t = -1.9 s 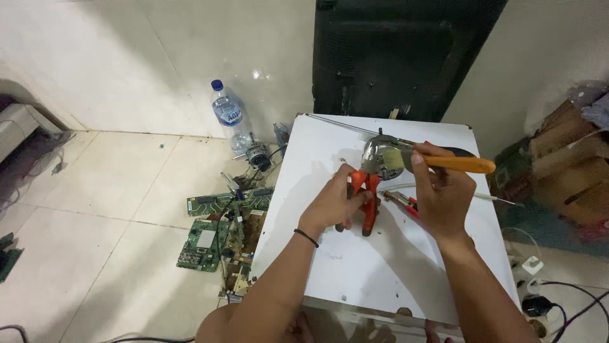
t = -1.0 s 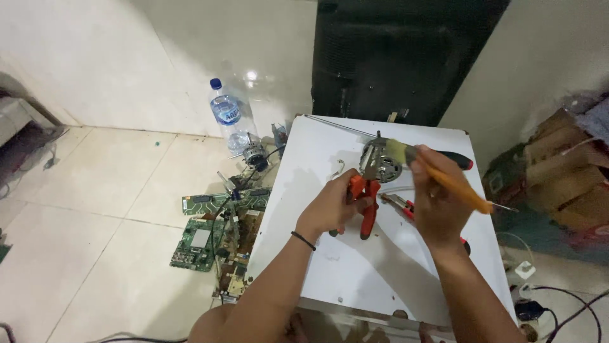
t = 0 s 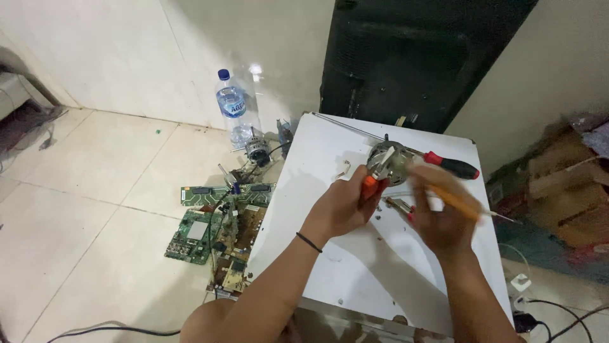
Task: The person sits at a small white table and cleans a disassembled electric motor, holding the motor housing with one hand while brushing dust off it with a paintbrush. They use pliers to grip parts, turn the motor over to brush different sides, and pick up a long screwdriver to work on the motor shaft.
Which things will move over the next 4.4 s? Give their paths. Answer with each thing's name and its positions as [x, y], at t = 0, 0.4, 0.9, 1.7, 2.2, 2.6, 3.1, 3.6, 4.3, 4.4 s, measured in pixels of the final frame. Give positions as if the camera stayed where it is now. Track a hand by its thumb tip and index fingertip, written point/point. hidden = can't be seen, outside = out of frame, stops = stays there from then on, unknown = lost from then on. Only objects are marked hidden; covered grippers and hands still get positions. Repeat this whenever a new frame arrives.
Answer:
paintbrush with orange handle: [440, 191] [459, 190] [446, 179] [410, 164] [431, 173] [445, 168] [426, 170] [383, 214] [470, 170] [472, 171]
orange-handled pliers: [374, 183] [373, 182] [372, 179] [370, 178] [369, 179] [369, 177] [360, 174] [353, 168] [330, 162] [329, 162]
left hand: [376, 200]/[365, 179] [376, 200]/[366, 180] [375, 197]/[367, 173] [372, 201]/[365, 170] [373, 194]/[366, 166] [370, 196]/[365, 171] [369, 183]/[360, 173] [357, 168]/[354, 169] [334, 163]/[332, 159] [330, 163]/[330, 160]
right hand: [411, 181]/[411, 173] [424, 177]/[425, 168] [424, 172]/[422, 174] [401, 175]/[401, 170] [415, 169]/[416, 165] [429, 171]/[426, 168] [412, 171]/[407, 165] [366, 204]/[360, 192] [469, 160]/[457, 164] [472, 161]/[460, 163]

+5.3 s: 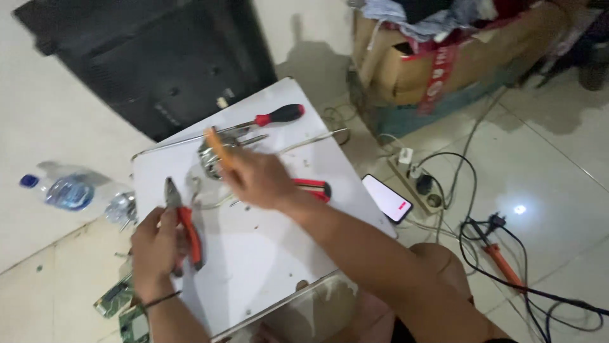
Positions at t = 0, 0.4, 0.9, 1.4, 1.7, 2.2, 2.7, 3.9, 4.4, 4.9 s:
paintbrush with orange handle: [221, 152] [209, 163] [229, 155] [237, 138] [238, 148] [225, 158] [215, 162] [209, 169] [223, 155] [224, 154]
orange-handled pliers: [181, 217] [183, 225] [183, 231] [150, 246] stops
silver electric motor: [217, 154] [217, 154] [217, 154] [215, 162] [226, 157] [213, 176] stops
left hand: [169, 212]/[179, 216] [174, 216]/[185, 225] [171, 226]/[167, 226] [192, 175]/[155, 156] [219, 184]/[183, 151] [205, 207]/[166, 180] [204, 214]/[167, 183] [206, 210]/[165, 180] [203, 208]/[165, 181] [204, 210]/[163, 171]
right hand: [219, 169]/[224, 159] [213, 178]/[221, 169] [221, 166]/[234, 166] [213, 139]/[216, 126] [216, 150]/[214, 136] [203, 165]/[200, 146] [190, 171]/[190, 162] [190, 169]/[189, 153] [199, 157]/[203, 142] [201, 161]/[206, 149]

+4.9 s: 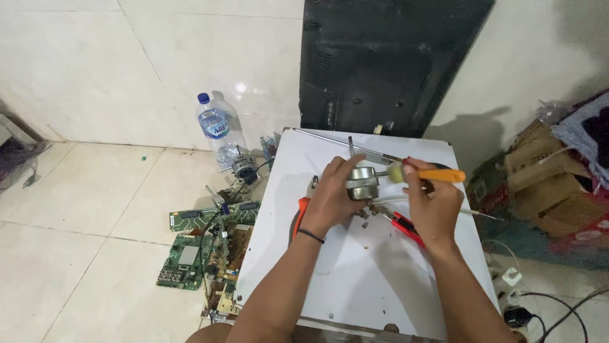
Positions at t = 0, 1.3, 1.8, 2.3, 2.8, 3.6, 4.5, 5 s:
silver electric motor: [362, 183] [356, 181] [355, 178] [357, 175] [353, 173] [352, 173] [371, 173] [385, 170]
left hand: [369, 204]/[365, 158] [364, 204]/[359, 166] [366, 195]/[356, 160] [367, 193]/[357, 157] [367, 190]/[348, 157] [367, 194]/[345, 159] [383, 198]/[357, 152] [392, 206]/[371, 148]
right hand: [407, 169]/[408, 161] [401, 173]/[398, 166] [402, 173]/[408, 161] [393, 180]/[388, 167] [409, 170]/[403, 158] [399, 173]/[402, 164] [402, 166]/[383, 166] [395, 180]/[396, 153]

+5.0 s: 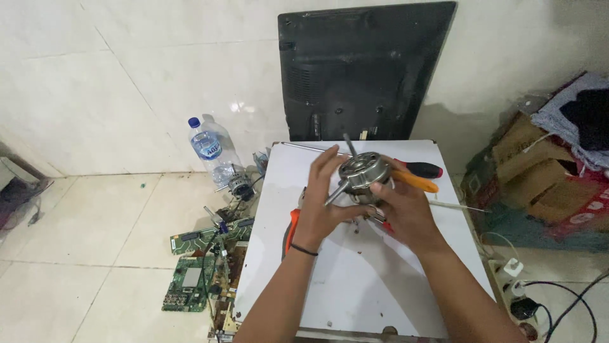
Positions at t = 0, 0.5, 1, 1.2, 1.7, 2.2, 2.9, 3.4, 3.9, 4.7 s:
paintbrush with orange handle: [407, 178] [424, 181] [422, 171] [393, 191] [406, 188] [411, 180] [430, 168] [428, 172] [411, 182] [439, 171]
silver electric motor: [364, 176] [381, 168] [349, 179] [348, 178] [346, 179] [348, 181] [347, 180] [345, 177] [345, 178] [333, 170]
left hand: [373, 210]/[347, 157] [370, 209]/[351, 155] [354, 209]/[342, 156] [354, 210]/[342, 159] [347, 207]/[338, 159] [345, 210]/[342, 161] [345, 210]/[344, 161] [346, 204]/[339, 158] [347, 204]/[338, 158] [345, 191]/[325, 153]
right hand: [374, 185]/[375, 159] [377, 185]/[402, 151] [408, 167]/[414, 147] [372, 193]/[367, 181] [386, 183]/[387, 165] [395, 176]/[391, 163] [411, 163]/[412, 149] [412, 165]/[407, 156] [389, 181]/[385, 170] [439, 160]/[422, 168]

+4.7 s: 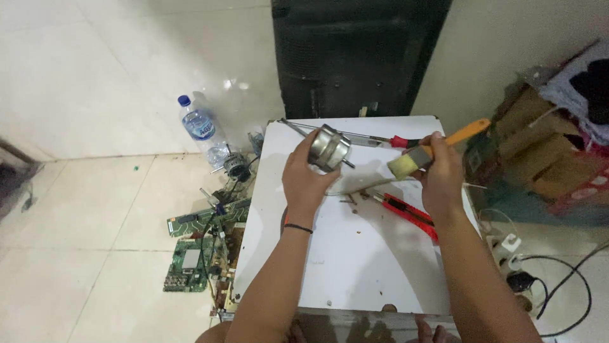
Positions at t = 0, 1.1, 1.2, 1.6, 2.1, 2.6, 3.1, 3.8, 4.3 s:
paintbrush with orange handle: [438, 147] [336, 130] [348, 117] [357, 120] [387, 127] [373, 149] [364, 152] [391, 170] [408, 137]
silver electric motor: [328, 149] [285, 144] [283, 142] [289, 143] [321, 146] [349, 156] [345, 156] [338, 153] [335, 151]
red utility knife: [408, 212] [408, 212] [408, 212] [408, 212] [408, 212] [408, 212] [408, 212] [420, 212] [372, 159]
white cable: [395, 180] [395, 180] [395, 180] [395, 180] [422, 158] stops
left hand: [341, 170]/[320, 131] [306, 150]/[266, 133] [305, 149]/[266, 134] [308, 150]/[270, 134] [336, 159]/[306, 129] [360, 181]/[343, 136] [353, 178]/[334, 137] [348, 167]/[319, 132] [367, 172]/[357, 148]
right hand: [438, 136]/[421, 144] [330, 136]/[333, 135] [341, 120]/[342, 120] [344, 121]/[342, 120] [371, 135]/[367, 135] [342, 179]/[361, 149] [339, 174]/[360, 150] [389, 208]/[400, 193] [374, 145]/[382, 143]

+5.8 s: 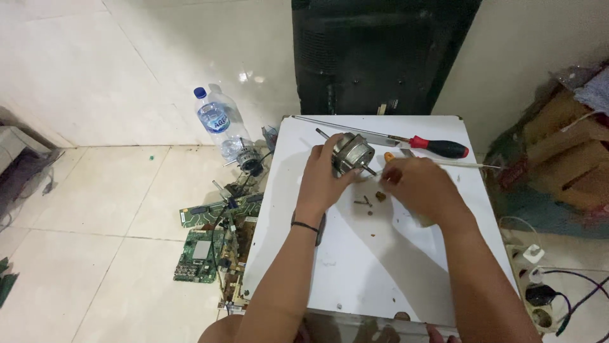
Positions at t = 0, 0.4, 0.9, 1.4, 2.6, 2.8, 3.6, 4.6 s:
small metal screw: [359, 202] [357, 201] [363, 180] [347, 164] [347, 158] [346, 160] [344, 155] hidden
left hand: [359, 173]/[341, 134] [359, 169]/[340, 135] [353, 175]/[340, 135] [353, 175]/[332, 145] [354, 175]/[334, 154] stops
right hand: [386, 182]/[391, 175] [370, 207]/[362, 200] [373, 195]/[369, 184] [352, 178]/[351, 167] [350, 168]/[351, 158] [350, 167]/[353, 160] [347, 165]/[351, 159] [433, 151]/[444, 135]

